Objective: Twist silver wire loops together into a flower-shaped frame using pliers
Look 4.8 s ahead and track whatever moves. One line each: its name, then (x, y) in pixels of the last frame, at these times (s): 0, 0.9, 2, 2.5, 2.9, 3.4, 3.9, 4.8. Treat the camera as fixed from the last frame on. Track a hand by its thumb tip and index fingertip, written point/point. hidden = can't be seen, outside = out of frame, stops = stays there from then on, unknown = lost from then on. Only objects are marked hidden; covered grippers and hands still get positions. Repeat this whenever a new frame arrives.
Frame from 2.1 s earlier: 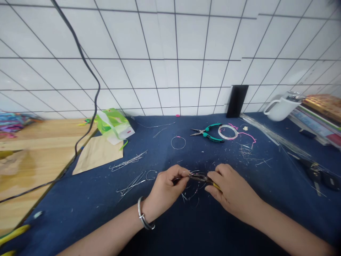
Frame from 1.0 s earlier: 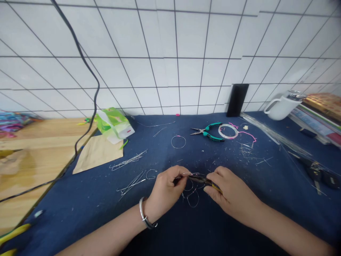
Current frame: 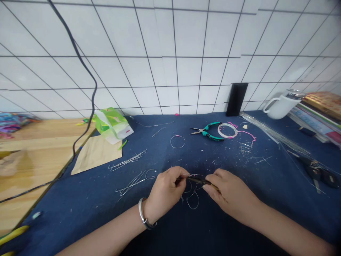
yellow-handled needle-nose pliers: (205, 181) (187, 160) (190, 161) (190, 161) stops
silver wire flower frame: (192, 190) (174, 170) (176, 169) (176, 169) stops
left hand: (181, 178)/(190, 177) (166, 161)/(172, 162) (173, 159)/(173, 158) (176, 160)/(175, 158) (177, 159)/(175, 158) (175, 159)/(175, 156) (176, 162)/(175, 157) (176, 163)/(175, 156)
right hand: (207, 186)/(207, 187) (190, 163)/(192, 163) (193, 164)/(194, 165) stops

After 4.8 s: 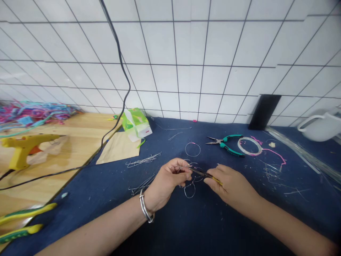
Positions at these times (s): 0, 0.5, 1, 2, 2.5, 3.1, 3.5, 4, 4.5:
yellow-handled needle-nose pliers: (208, 175) (206, 177) (207, 176) (209, 174) (213, 167) (218, 167) stops
silver wire flower frame: (190, 179) (189, 181) (190, 182) (190, 185) (194, 185) (196, 195) (201, 198) stops
left hand: (190, 175)/(190, 167) (191, 176)/(189, 169) (192, 173)/(191, 171) (193, 174)/(191, 168) (195, 175)/(193, 170) (199, 178)/(199, 181) (200, 181)/(198, 181) (199, 180)/(198, 186) (199, 181)/(202, 183)
right hand: (208, 180)/(210, 180) (208, 180)/(208, 181) (209, 179)/(209, 181) (210, 179)/(213, 181) (213, 171)/(215, 162) (205, 199)/(199, 193) (209, 197)/(203, 193) (207, 196)/(205, 197) (208, 200)/(206, 198)

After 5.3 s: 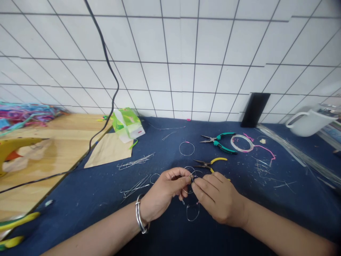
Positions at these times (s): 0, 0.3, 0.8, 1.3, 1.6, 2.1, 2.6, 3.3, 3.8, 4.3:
yellow-handled needle-nose pliers: (211, 165) (211, 165) (211, 165) (208, 165) (210, 162) (204, 178) stops
silver wire flower frame: (192, 193) (191, 191) (194, 190) (189, 180) (185, 175) (185, 179) (185, 183) (186, 186) (187, 188) (188, 189)
left hand: (192, 177)/(193, 179) (192, 178)/(191, 180) (190, 176)/(189, 179) (184, 170)/(186, 173) (179, 165)/(181, 166) (184, 169)/(183, 169) (185, 174)/(183, 174) (187, 175)/(185, 176) (187, 178)/(185, 179) (186, 179)/(185, 180)
right hand: (201, 197)/(193, 189) (200, 197)/(191, 189) (209, 178)/(202, 166) (217, 176)/(211, 165) (218, 174)/(215, 167) (206, 183)/(207, 188) stops

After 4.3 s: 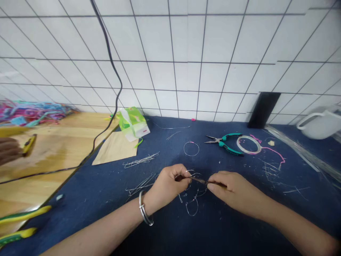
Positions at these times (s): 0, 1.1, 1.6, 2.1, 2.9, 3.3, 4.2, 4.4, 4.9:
right hand: (211, 185)/(210, 191) (213, 186)/(210, 189) (214, 187)/(211, 189) (217, 185)/(215, 187) (214, 184)/(217, 196) stops

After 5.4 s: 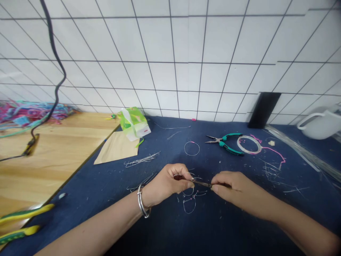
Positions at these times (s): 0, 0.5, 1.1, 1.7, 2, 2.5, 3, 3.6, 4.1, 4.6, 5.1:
left hand: (195, 185)/(191, 181) (194, 185)/(191, 182) (194, 184)/(190, 182) (194, 183)/(190, 181) (194, 183)/(190, 181) (193, 182)/(190, 179) (191, 181)/(190, 179) (193, 182)/(191, 178) (192, 181)/(191, 178) (192, 174)/(191, 177) (192, 175)/(190, 178)

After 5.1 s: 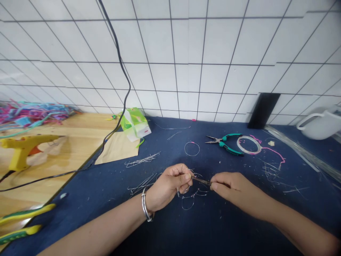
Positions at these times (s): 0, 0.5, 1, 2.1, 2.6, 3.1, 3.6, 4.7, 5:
right hand: (215, 184)/(220, 197) (216, 185)/(217, 197) (214, 184)/(219, 196) (214, 184)/(222, 197) (215, 189)/(218, 194) (216, 187)/(217, 188) (217, 187)/(215, 181) (217, 187)/(218, 188) (218, 186)/(218, 187)

